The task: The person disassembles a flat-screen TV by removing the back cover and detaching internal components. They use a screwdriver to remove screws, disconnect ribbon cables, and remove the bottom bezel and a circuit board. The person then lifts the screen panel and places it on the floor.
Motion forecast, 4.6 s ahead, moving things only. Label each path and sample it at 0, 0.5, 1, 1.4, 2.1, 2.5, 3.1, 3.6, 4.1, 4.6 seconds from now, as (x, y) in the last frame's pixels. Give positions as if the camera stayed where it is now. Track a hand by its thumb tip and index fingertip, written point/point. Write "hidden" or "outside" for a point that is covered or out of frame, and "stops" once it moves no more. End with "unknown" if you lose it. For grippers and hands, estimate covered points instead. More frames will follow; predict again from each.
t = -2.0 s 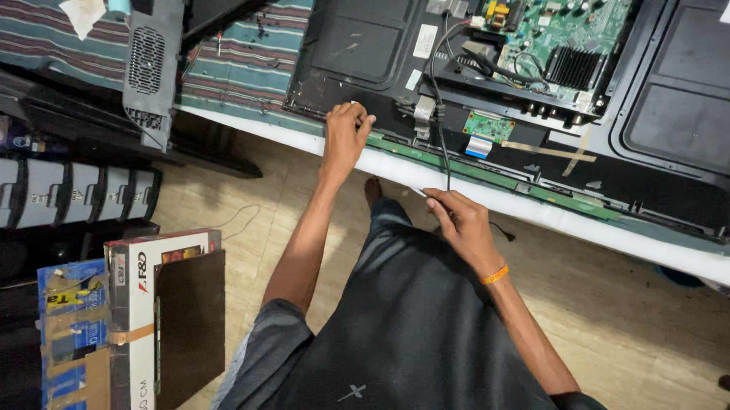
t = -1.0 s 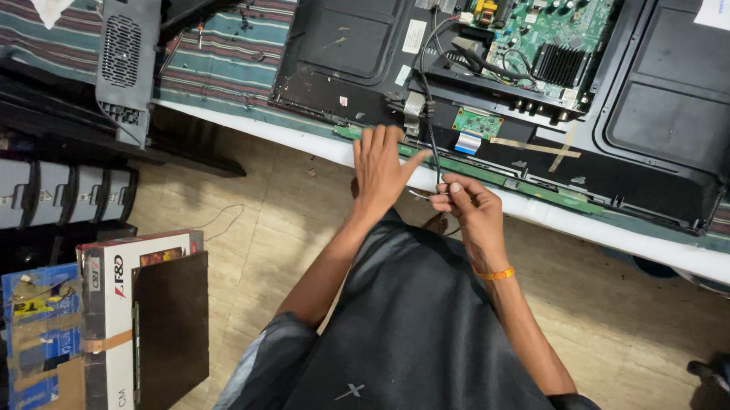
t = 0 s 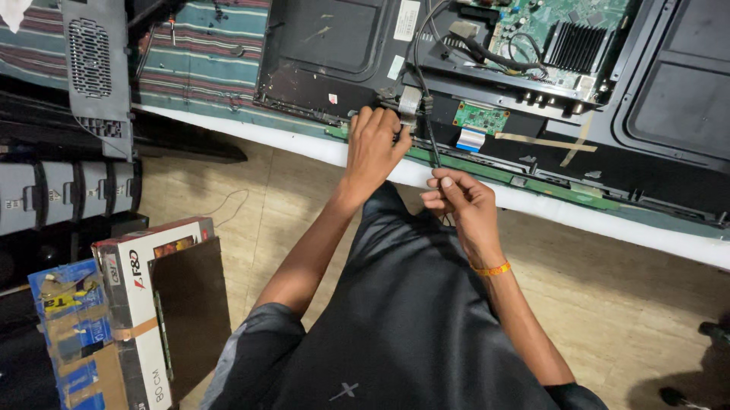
left hand: (407, 130)/(394, 132) (418, 133)/(399, 136) (412, 141)/(400, 139) (422, 136)/(398, 135) (412, 135)/(398, 133) (406, 130)/(398, 124) (413, 128)/(403, 131) (400, 125)/(396, 125) (473, 209)/(470, 197) (474, 240)/(478, 225)
right hand: (446, 179)/(435, 172) (442, 177)/(431, 171) (444, 179)/(432, 173) (451, 181)/(438, 173) (456, 182)/(445, 173) (462, 179)/(451, 169) (445, 185)/(433, 177) (451, 182)/(441, 173) (479, 202)/(472, 188) (517, 228)/(509, 220)

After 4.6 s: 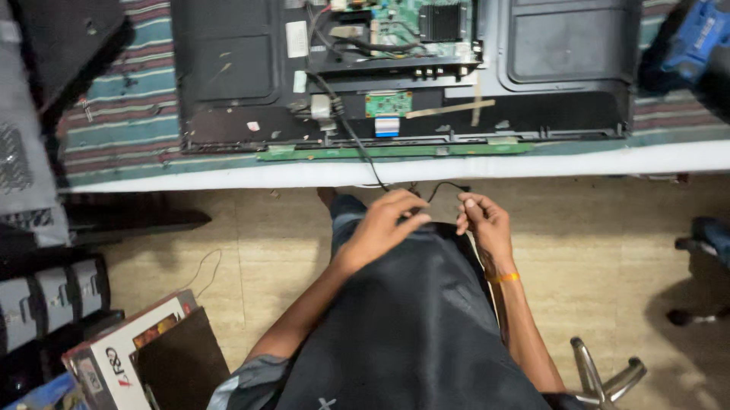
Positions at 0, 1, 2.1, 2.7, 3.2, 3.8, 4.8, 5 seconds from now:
flat-screen TV: (397, 28) (397, 28) (399, 15) outside outside outside outside outside
thin black bezel strip: (397, 140) (397, 140) (401, 139) (422, 109) hidden hidden hidden hidden
long green circuit board: (394, 151) (394, 151) (393, 148) (410, 119) (574, 35) hidden hidden hidden
left hand: (426, 220)/(426, 206) (359, 204)/(358, 196) (181, 90)/(179, 104) (181, 39)/(192, 79) (287, 21)/(338, 31) (712, 34)/outside outside outside
right hand: (468, 200)/(459, 195) (668, 209)/(672, 200) (642, 98)/(644, 98) outside unknown

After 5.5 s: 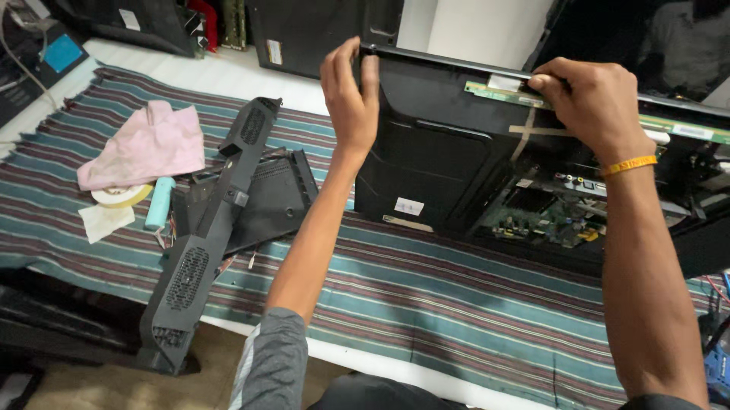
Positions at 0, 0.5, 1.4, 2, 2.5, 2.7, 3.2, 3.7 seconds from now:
flat-screen TV: (559, 177) (561, 168) (558, 165) (553, 164) (562, 161) (557, 169) (555, 166) (525, 156)
thin black bezel strip: (582, 89) (591, 81) (589, 76) (585, 75) (613, 80) (602, 79) (611, 79) (538, 65)
long green circuit board: (644, 123) (647, 114) (637, 106) (635, 103) (639, 105) (628, 106) (601, 102) (573, 95)
left hand: (378, 59)/(366, 43) (448, 56)/(436, 53) (450, 52)/(438, 46) (453, 48)/(434, 46) unknown
right hand: (533, 81)/(541, 80) (533, 69)/(544, 72) (484, 58)/(485, 56) (486, 57)/(491, 64) (530, 62)/(536, 64) (677, 89)/(686, 83) (679, 83)/(680, 83) outside

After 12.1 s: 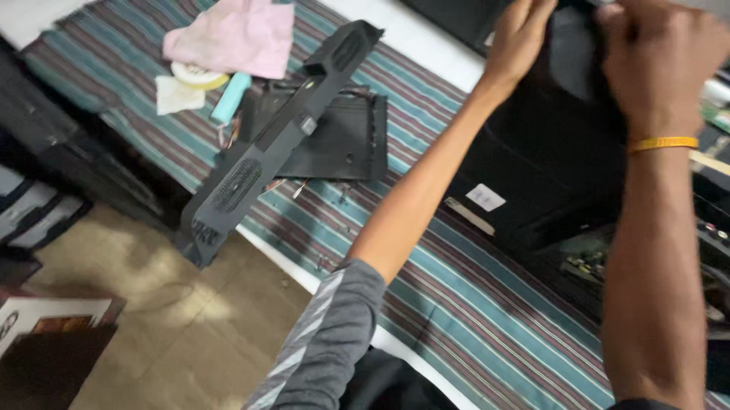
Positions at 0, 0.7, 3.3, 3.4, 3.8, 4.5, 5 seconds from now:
flat-screen TV: (616, 194) (666, 227) (673, 213) (654, 210) (646, 215) (607, 204) (662, 230)
thin black bezel strip: hidden outside hidden hidden (632, 43) (408, 96) (349, 161)
right hand: (602, 20)/(606, 10) (585, 13)/(588, 17) unknown

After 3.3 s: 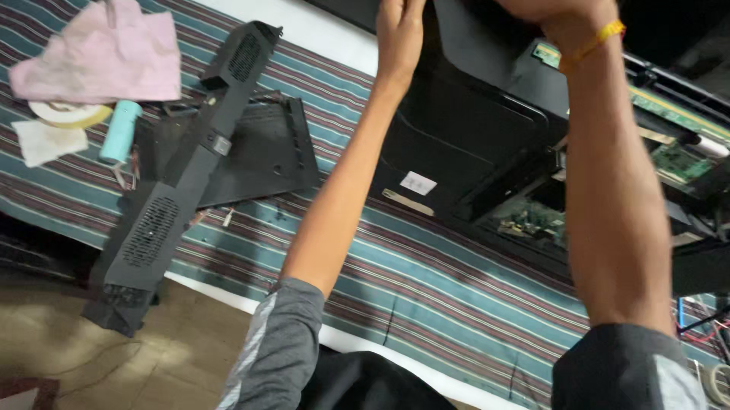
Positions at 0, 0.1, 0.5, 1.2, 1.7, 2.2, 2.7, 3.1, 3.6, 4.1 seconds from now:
flat-screen TV: (576, 159) (561, 160) (555, 166) (524, 164) (570, 177) (552, 311) (481, 327) (485, 333) (479, 316) (474, 326)
thin black bezel strip: hidden hidden (514, 11) (321, 92) (276, 172) stops
long green circuit board: (684, 120) (672, 115) (609, 97) (646, 121) (675, 139) hidden hidden hidden hidden outside
left hand: outside outside outside outside (405, 6)/(411, 15) (266, 181)/(301, 144) (249, 320)/(273, 294) (327, 396)/(348, 370) (338, 388)/(357, 371) (316, 404)/(340, 392)

